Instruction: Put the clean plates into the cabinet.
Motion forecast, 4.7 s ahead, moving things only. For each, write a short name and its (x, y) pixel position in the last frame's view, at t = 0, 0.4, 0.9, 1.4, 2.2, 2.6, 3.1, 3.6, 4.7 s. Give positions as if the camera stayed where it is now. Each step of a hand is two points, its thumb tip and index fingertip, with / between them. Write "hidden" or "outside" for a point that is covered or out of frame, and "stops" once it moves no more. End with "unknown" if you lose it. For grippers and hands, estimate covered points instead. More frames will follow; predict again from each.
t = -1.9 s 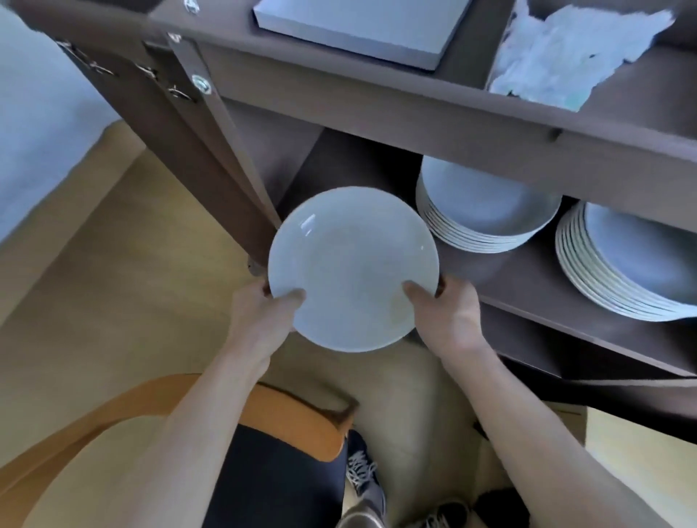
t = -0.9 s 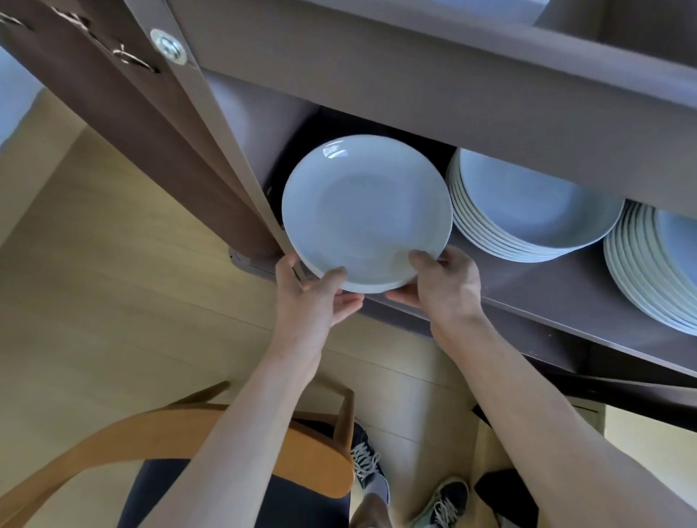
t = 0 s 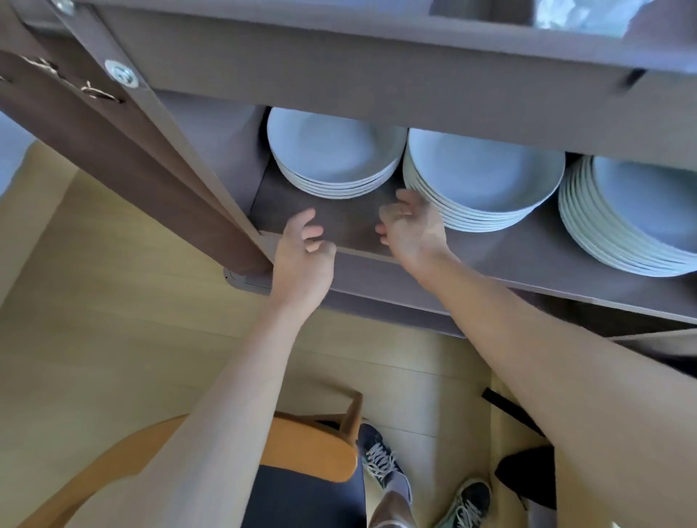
stack of white oblong plates: hidden outside outside outside outside outside outside (534, 396) (520, 290)
left hand: (322, 243)/(311, 208) (502, 405)/(521, 390) outside outside outside outside outside (533, 386)/(521, 360) (509, 303)/(502, 301)
right hand: (385, 206)/(394, 192) (573, 427)/(561, 396) outside outside outside outside outside (604, 447)/(590, 425) (532, 322)/(540, 321)

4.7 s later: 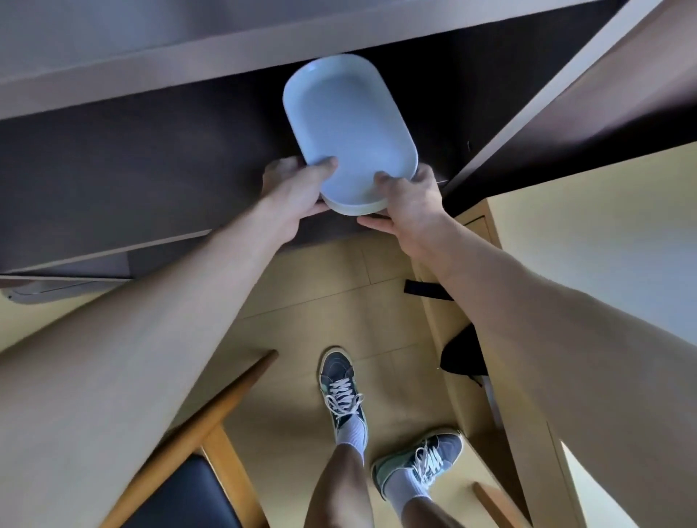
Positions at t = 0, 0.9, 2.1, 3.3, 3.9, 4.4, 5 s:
stack of white oblong plates: (350, 133) (372, 102) stops
stack of white oblong plates: hidden hidden outside outside (426, 324) (234, 205) (261, 145)
left hand: (334, 160)/(329, 162) (394, 166)/(380, 125) outside outside (379, 377)/(363, 322) (232, 254)/(211, 233) (270, 202)/(211, 134)
right hand: (377, 175)/(396, 169) (427, 181)/(441, 158) outside outside (473, 376)/(480, 338) (292, 223)/(294, 217) (302, 174)/(309, 156)

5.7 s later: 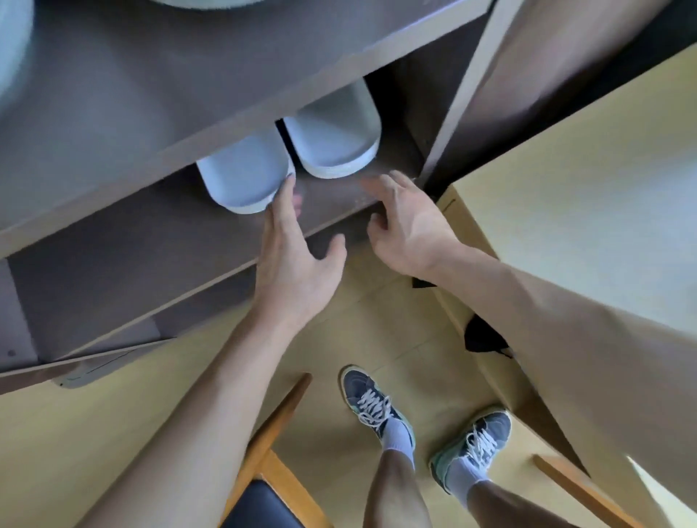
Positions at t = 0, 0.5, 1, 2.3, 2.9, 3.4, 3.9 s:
stack of white oblong plates: outside outside outside (246, 373) (186, 277) (149, 246) (140, 217)
left hand: (337, 237)/(288, 177) outside outside (235, 369)/(210, 342) (179, 276)/(170, 277) (199, 301)/(166, 273) (176, 255)/(133, 216)
right hand: (379, 216)/(365, 185) outside outside (311, 369)/(317, 353) (245, 288)/(248, 290) (205, 265)/(220, 260) (193, 242)/(192, 225)

